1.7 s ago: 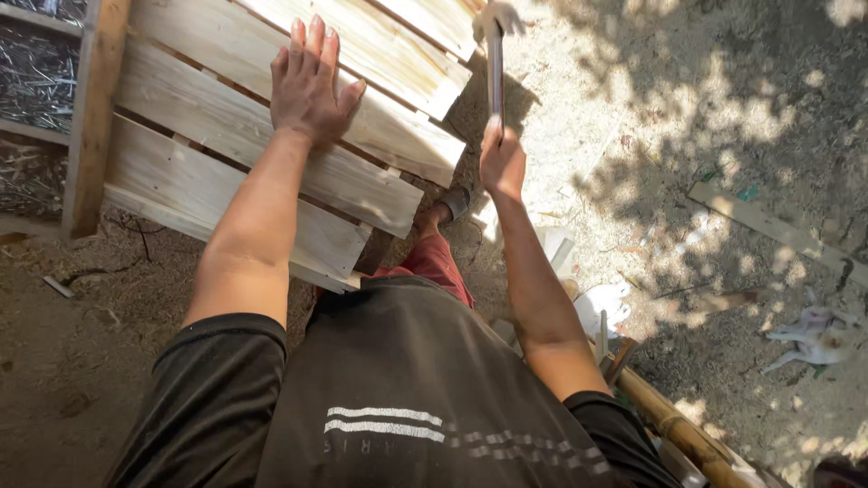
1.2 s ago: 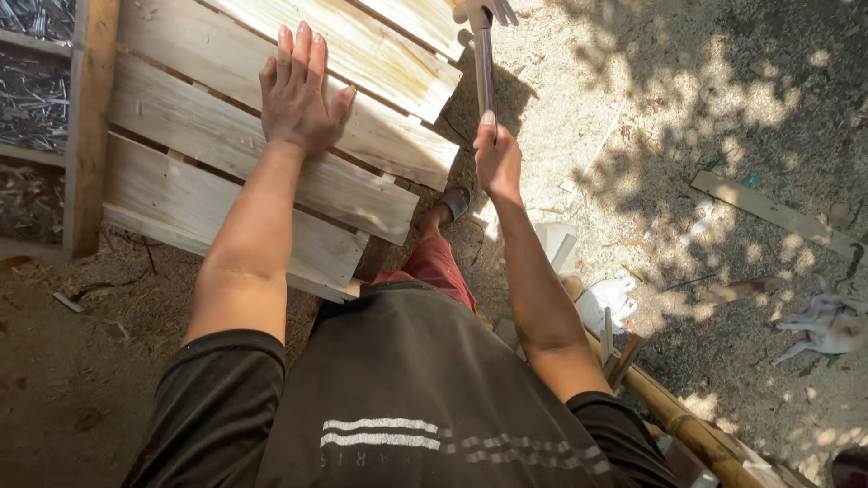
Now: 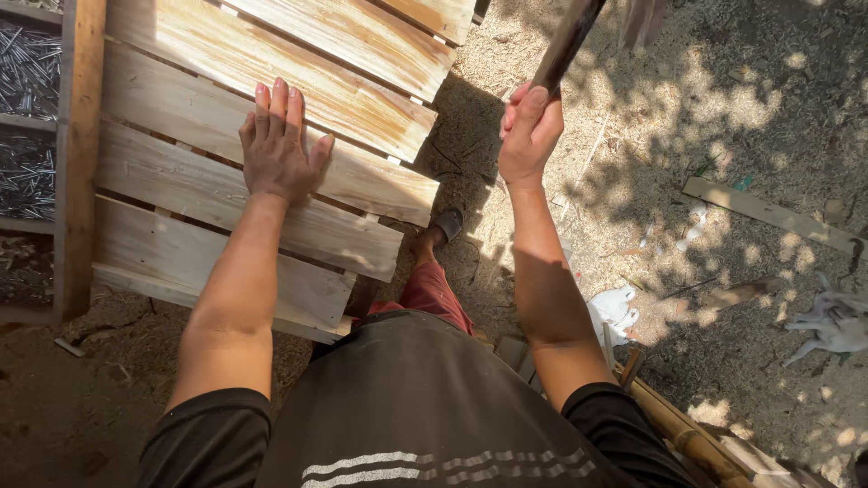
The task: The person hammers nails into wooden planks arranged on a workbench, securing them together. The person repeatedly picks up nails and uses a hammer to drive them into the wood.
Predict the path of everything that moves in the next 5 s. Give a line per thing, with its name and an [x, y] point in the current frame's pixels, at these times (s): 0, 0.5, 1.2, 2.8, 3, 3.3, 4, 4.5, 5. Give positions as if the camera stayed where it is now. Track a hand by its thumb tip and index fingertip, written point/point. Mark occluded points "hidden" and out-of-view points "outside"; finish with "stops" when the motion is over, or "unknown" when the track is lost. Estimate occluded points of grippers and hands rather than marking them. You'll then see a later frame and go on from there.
claw hammer with dark wooden handle: [570, 38] [741, 18] outside [519, 259] [523, 255] [543, 229] [573, 50] outside outside
right hand: [531, 109]/[510, 116] [632, 78]/[602, 39] outside [503, 277]/[500, 300] [503, 274]/[500, 299] [527, 239]/[525, 262] [565, 82]/[554, 95] [513, 22]/[519, 33] [515, 14]/[521, 31]

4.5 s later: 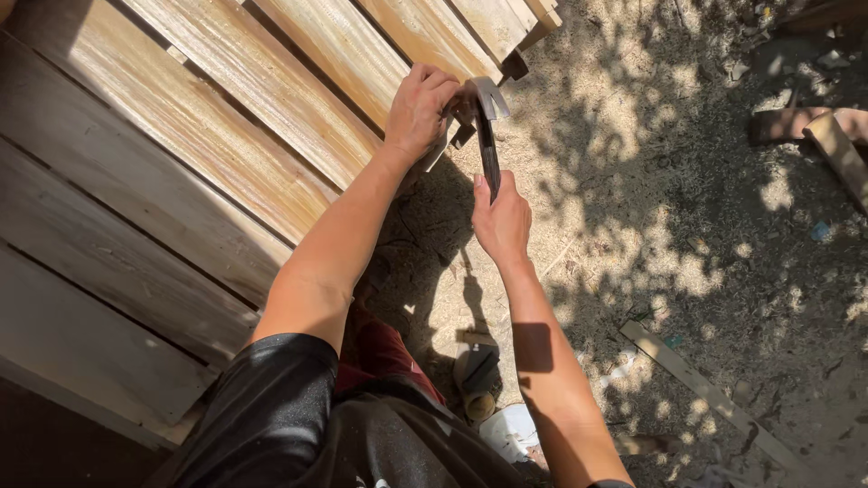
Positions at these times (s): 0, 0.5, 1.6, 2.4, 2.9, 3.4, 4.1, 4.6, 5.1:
claw hammer with dark wooden handle: [487, 144] [480, 148] [440, 239] [407, 117] [491, 164] [485, 216] [441, 200] [457, 156] [455, 114]
left hand: [450, 102]/[455, 93] [368, 117]/[356, 74] [144, 367]/[109, 346] unknown
right hand: [481, 172]/[487, 180] [482, 172]/[486, 185] [440, 284]/[428, 275] [412, 127]/[440, 131] [511, 186]/[545, 186] [471, 206]/[456, 196] [348, 141]/[349, 163] [483, 80]/[471, 114] [479, 25]/[467, 64]

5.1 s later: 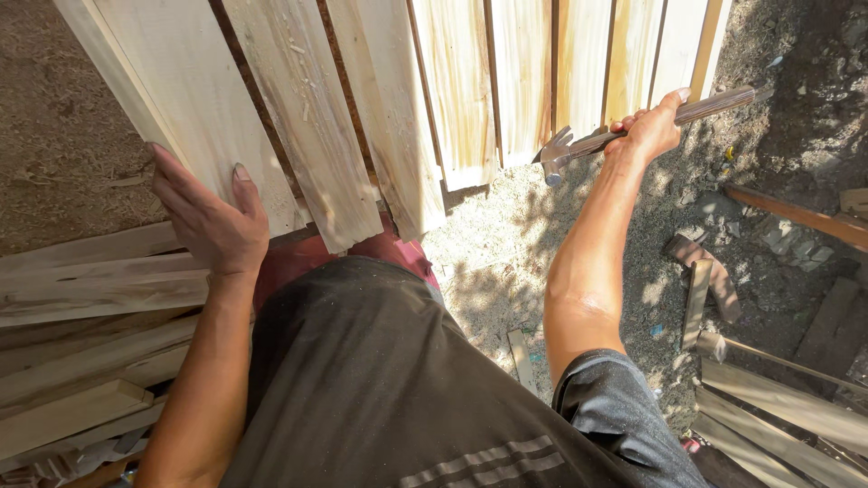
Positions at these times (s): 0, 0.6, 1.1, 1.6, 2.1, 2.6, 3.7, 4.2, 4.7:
claw hammer with dark wooden handle: [617, 134] [625, 115] [611, 115] [609, 114] [685, 127] [615, 147] [618, 203] [585, 214] [210, 200]
left hand: [240, 172]/[156, 150] [245, 184]/[164, 156] [240, 183]/[153, 154] [239, 192]/[164, 166] [241, 190]/[168, 172] [237, 187]/[165, 170] [252, 202]/[196, 188] [279, 250]/[237, 234] unknown
right hand: [692, 93]/[660, 110] [687, 69]/[668, 93] [621, 73]/[611, 113] [615, 58]/[618, 96] [745, 81]/[701, 101] [655, 178]/[609, 164] [597, 215]/[579, 226] [565, 220]/[552, 237] [215, 206]/[214, 232]

